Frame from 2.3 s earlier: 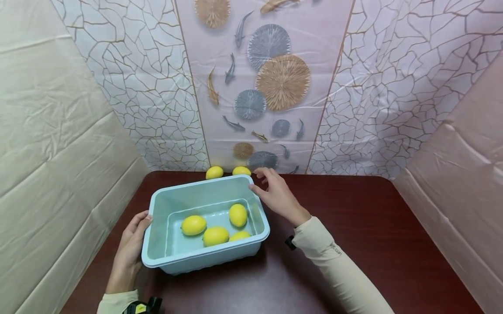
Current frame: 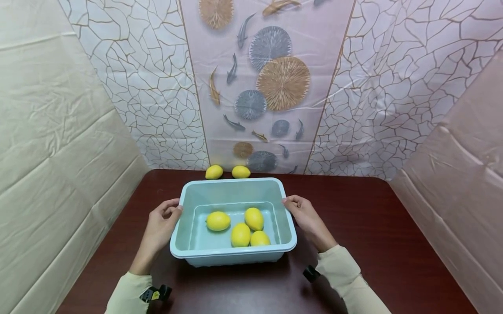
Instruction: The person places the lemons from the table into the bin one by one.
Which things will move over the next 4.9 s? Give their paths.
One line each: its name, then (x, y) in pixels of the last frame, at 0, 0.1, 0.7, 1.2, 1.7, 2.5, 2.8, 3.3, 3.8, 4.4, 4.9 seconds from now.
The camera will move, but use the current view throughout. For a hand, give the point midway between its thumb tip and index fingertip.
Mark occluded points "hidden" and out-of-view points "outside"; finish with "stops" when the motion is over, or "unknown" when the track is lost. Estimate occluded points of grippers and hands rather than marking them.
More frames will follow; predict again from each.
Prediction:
light blue plastic bin: (233, 221) (237, 220) (255, 220) (269, 220) stops
left hand: (188, 202) (192, 200) (209, 198) (219, 200) (219, 195) (215, 178) (217, 175) (221, 172) (224, 172) (222, 176) (220, 175)
right hand: (287, 201) (290, 201) (307, 203) (320, 204) (325, 205) stops

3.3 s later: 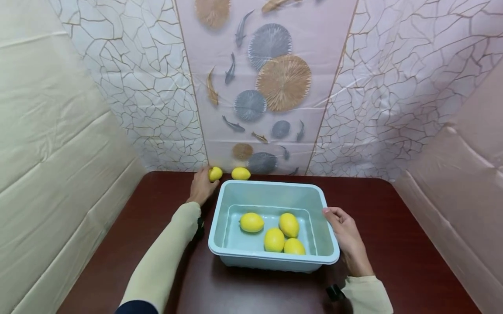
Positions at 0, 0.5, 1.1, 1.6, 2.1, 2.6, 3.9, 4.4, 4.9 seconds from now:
yellow lemon: (215, 174) (217, 176) (215, 178) (210, 178) (208, 174) (207, 172) (215, 178) (222, 182) (228, 190)
left hand: (220, 174) (224, 174) (221, 177) (219, 177) (216, 173) (217, 171) (226, 176) (232, 181) (238, 191)

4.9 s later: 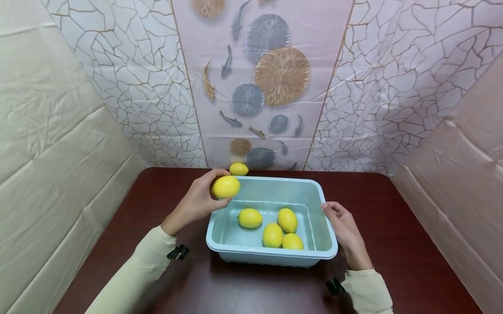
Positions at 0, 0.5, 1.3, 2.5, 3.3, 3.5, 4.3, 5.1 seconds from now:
yellow lemon: (226, 187) (236, 197) (238, 206) (234, 235) stops
left hand: (236, 188) (246, 198) (249, 207) (242, 180) (236, 162) (239, 165) (247, 171) (245, 175)

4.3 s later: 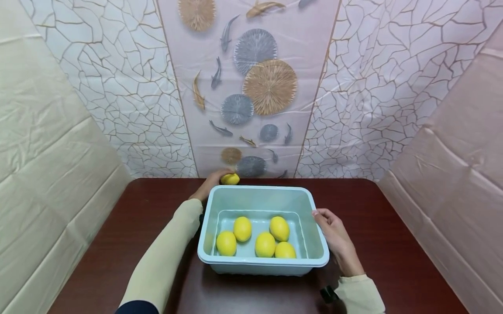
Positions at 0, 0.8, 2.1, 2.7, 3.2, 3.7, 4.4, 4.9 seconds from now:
yellow lemon: (230, 179) (228, 184) (218, 183) (211, 180) (203, 178) (201, 181) (207, 189) (212, 197)
left hand: (238, 179) (236, 183) (225, 183) (220, 179) (213, 176) (213, 178) (216, 187) (221, 193)

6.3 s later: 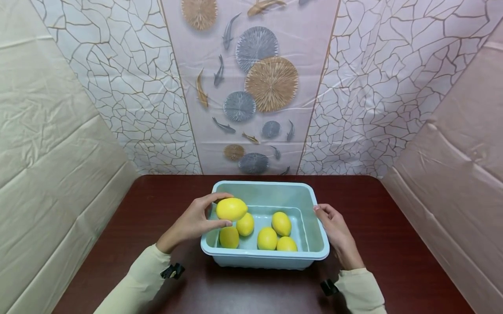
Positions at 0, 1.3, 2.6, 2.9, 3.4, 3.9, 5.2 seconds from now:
light blue plastic bin: (265, 223) (265, 223) (265, 223) (265, 223) (264, 224) (264, 225) (254, 220)
yellow lemon: (231, 209) (240, 216) (241, 244) stops
left hand: (238, 210) (247, 218) (245, 214) (234, 202) (218, 197) (219, 200) (209, 198)
right hand: (317, 206) (317, 207) (317, 207) (317, 207) (317, 206) (317, 206) (306, 202)

